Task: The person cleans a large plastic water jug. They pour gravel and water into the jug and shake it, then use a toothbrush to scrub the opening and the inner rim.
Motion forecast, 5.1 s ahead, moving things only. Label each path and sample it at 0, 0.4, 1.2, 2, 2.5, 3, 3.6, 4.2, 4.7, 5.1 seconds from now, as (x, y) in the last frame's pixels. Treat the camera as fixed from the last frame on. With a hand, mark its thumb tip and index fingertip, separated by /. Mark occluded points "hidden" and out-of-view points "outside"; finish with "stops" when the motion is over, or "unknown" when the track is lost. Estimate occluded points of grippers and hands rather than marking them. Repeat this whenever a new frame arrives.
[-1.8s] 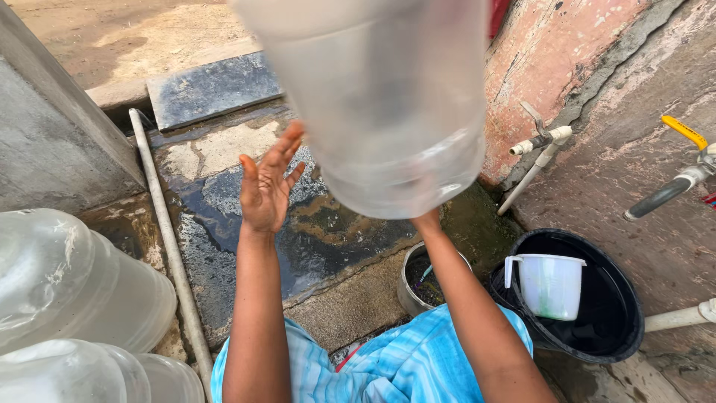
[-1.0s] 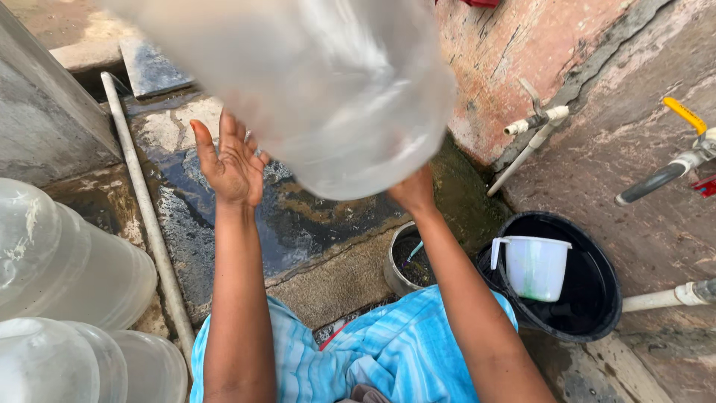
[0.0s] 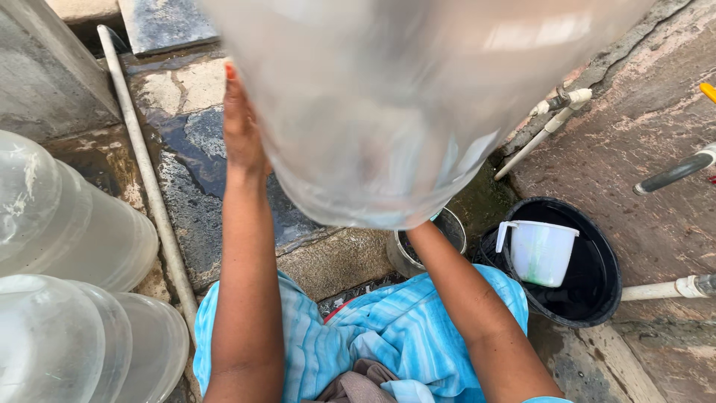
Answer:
large clear plastic water jug: (397, 84) (381, 52) (384, 22) (344, 136) (524, 134) (682, 369) outside outside outside outside
large clear plastic water jug: (78, 341) (78, 341) (78, 341) hidden hidden hidden hidden (284, 305) (232, 301) (206, 259)
left hand: (225, 82)/(261, 43) (320, 116)/(342, 123) (337, 122)/(360, 115) (369, 117)/(432, 133) outside outside outside (315, 203)/(278, 158) (260, 219)/(225, 198) (174, 182)/(153, 175)
right hand: (365, 163)/(386, 135) (354, 136)/(375, 115) (351, 145)/(377, 112) (381, 129)/(398, 88) unknown

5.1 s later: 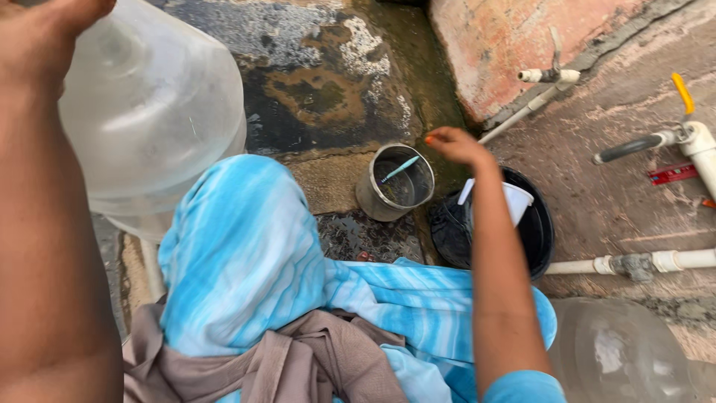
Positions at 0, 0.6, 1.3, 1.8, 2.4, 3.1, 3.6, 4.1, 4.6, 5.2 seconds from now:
large clear plastic water jug: (140, 118) (279, 91) (287, 86) (288, 87) (287, 85) (292, 85) (295, 82) (294, 81) (290, 81) (288, 87)
yellow leaf-like scrap: hidden hidden (372, 196) (385, 182) (385, 175) (374, 192) (375, 198) (378, 200) (393, 186) (394, 228)
left hand: (112, 18)/(88, 5) (316, 41)/(295, 4) (328, 44)/(309, 6) (330, 44)/(306, 12) (331, 44)/(308, 12) (337, 47)/(316, 12) (338, 47)/(320, 11) (335, 45)/(318, 9) (336, 40)/(316, 7) (336, 47)/(315, 11)
right hand: (428, 143)/(429, 139) (377, 182)/(373, 176) (377, 191)/(377, 187) (382, 175)/(378, 167) (386, 172)/(382, 167) (369, 194)/(367, 192) (377, 195)/(383, 188) (383, 186)/(391, 186) (397, 184)/(402, 176) (414, 198)/(405, 202)

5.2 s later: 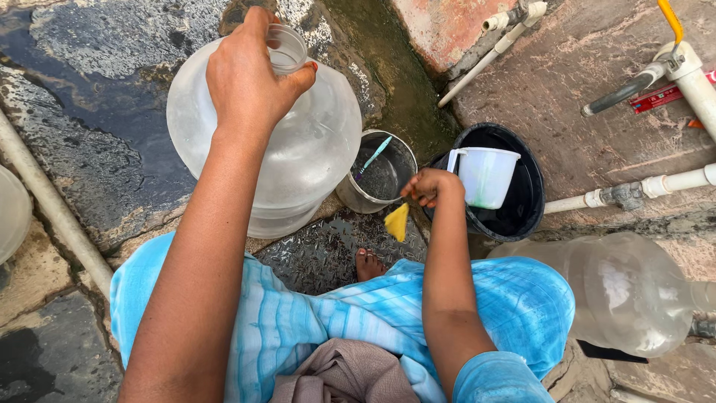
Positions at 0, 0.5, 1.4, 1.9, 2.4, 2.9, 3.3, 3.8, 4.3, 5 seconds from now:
large clear plastic water jug: (264, 132) (272, 112) (279, 91) (282, 92) (283, 104) (303, 113) (316, 130) (329, 132) stops
yellow leaf-like scrap: (397, 222) (376, 229) stops
handful of dark gravel: hidden hidden hidden hidden (373, 178) (386, 168) (396, 164) (456, 81) (435, 52) (432, 53)
left hand: (311, 68)/(274, 29) (321, 66)/(291, 25) (325, 65)/(296, 21) (333, 62)/(304, 18) (334, 63)/(307, 19) (357, 65)/(336, 35) (380, 81)/(357, 47) (408, 96)/(387, 53) (411, 96)/(390, 53) (415, 97)/(393, 58)
right hand: (413, 188)/(404, 195) (360, 179)/(358, 168) (360, 161)/(364, 160) (347, 168)/(347, 175) (381, 163)/(372, 159) (399, 159)/(395, 153) (407, 155)/(406, 150) (478, 66)/(477, 54) (469, 29)/(447, 25) (455, 32)/(440, 25)

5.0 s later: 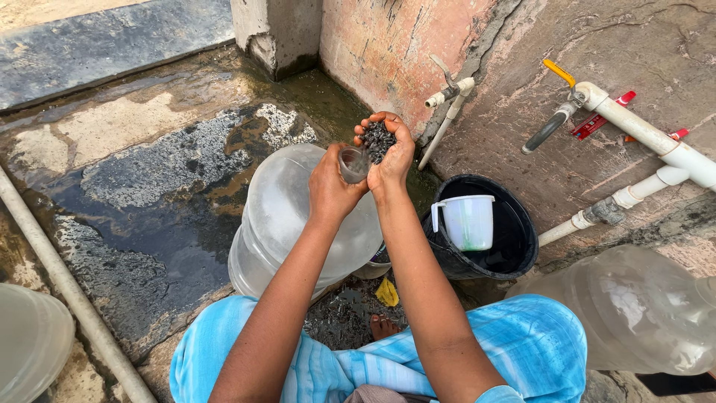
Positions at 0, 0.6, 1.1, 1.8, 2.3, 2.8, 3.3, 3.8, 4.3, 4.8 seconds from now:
large clear plastic water jug: (307, 221) (309, 219) (310, 219) (308, 212) (305, 216) (297, 216) (276, 203) (275, 200) (277, 205) (281, 208)
left hand: (373, 176)/(348, 152) (373, 175)/(350, 152) (371, 174)/(350, 151) (364, 181)/(341, 153) (360, 179)/(340, 150) (354, 181)/(333, 156) (316, 180)/(299, 152) (305, 180)/(287, 155) (306, 179)/(287, 156) (317, 176)/(300, 151)
right hand: (391, 122)/(378, 120) (395, 111)/(370, 126) (393, 114)/(371, 125) (377, 205)/(380, 202) (342, 185)/(346, 180) (384, 135)/(382, 137) (342, 270)/(342, 256) (345, 266)/(343, 256) (365, 221)/(361, 221) (378, 224)/(374, 220)

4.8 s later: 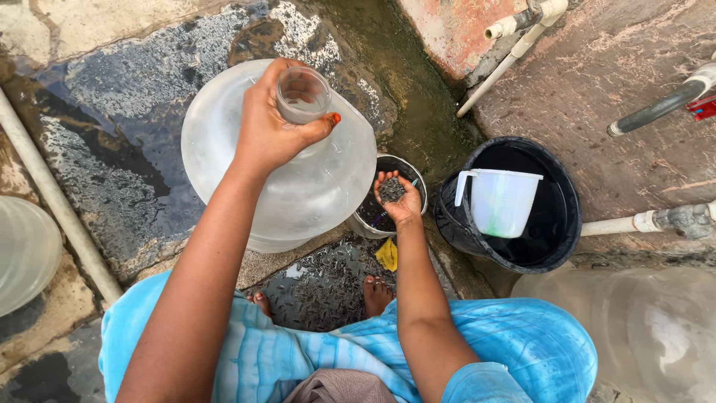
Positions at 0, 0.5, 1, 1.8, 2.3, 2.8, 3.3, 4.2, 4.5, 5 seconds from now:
large clear plastic water jug: (279, 154) (301, 157) (292, 166) (281, 166) (284, 162) (265, 150) (267, 141) (279, 165) (272, 171) (261, 178)
teal and purple toothbrush: (413, 184) (413, 184) (413, 184) (413, 184) (413, 184) (413, 184) (413, 184) (400, 148) (401, 60) (276, 139)
handful of dark gravel: (392, 189) (430, 155) (393, 72) (366, 76) hidden hidden hidden hidden hidden hidden
left hand: (330, 118)/(311, 79) (362, 126)/(349, 82) (367, 128)/(353, 84) (367, 132)/(351, 79) (361, 130)/(347, 79) (328, 123)/(315, 78) (318, 117)/(305, 79) (320, 117)/(299, 69) (327, 138)/(310, 83) (310, 161)/(309, 113)
right hand: (399, 175)/(396, 171) (443, 140)/(442, 135) (417, 35)/(400, 38) (409, 35)/(352, 37) (446, 33)/(421, 39) (370, 179)/(372, 176) (357, 200)/(366, 190) (420, 139)/(421, 132) (428, 59)/(435, 38) (286, 107)/(282, 103)

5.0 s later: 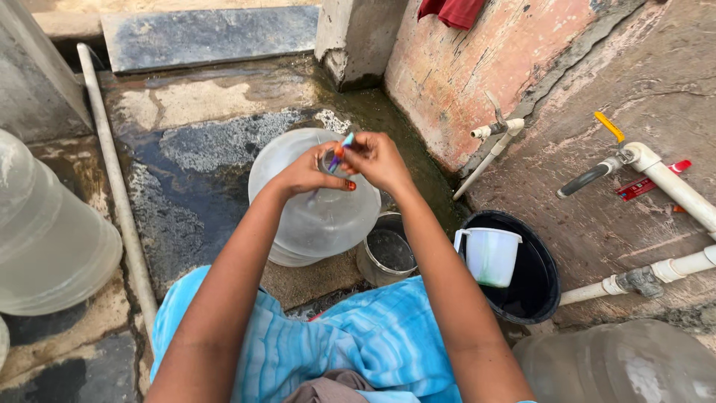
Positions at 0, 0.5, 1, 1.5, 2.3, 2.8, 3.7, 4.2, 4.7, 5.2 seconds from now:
teal and purple toothbrush: (337, 160) (330, 153) (327, 146) (330, 141) (321, 161) (323, 157) (344, 143) (335, 148) stops
left hand: (350, 186)/(352, 158) (347, 158)/(348, 143) (338, 154)/(347, 154) (339, 169)/(343, 152) (335, 184)/(342, 150) (337, 180)/(341, 148) (339, 181)/(341, 151) (340, 185)/(344, 150) (340, 186)/(344, 152) (338, 193)/(345, 153)
right hand: (342, 147)/(339, 146) (333, 138)/(338, 139) (364, 144)/(369, 137) (333, 129)/(334, 129) (340, 121)/(335, 129) (342, 122)/(337, 129) (374, 110)/(364, 117) (355, 120)/(348, 130) (353, 117)/(346, 128) (356, 113)/(350, 126)

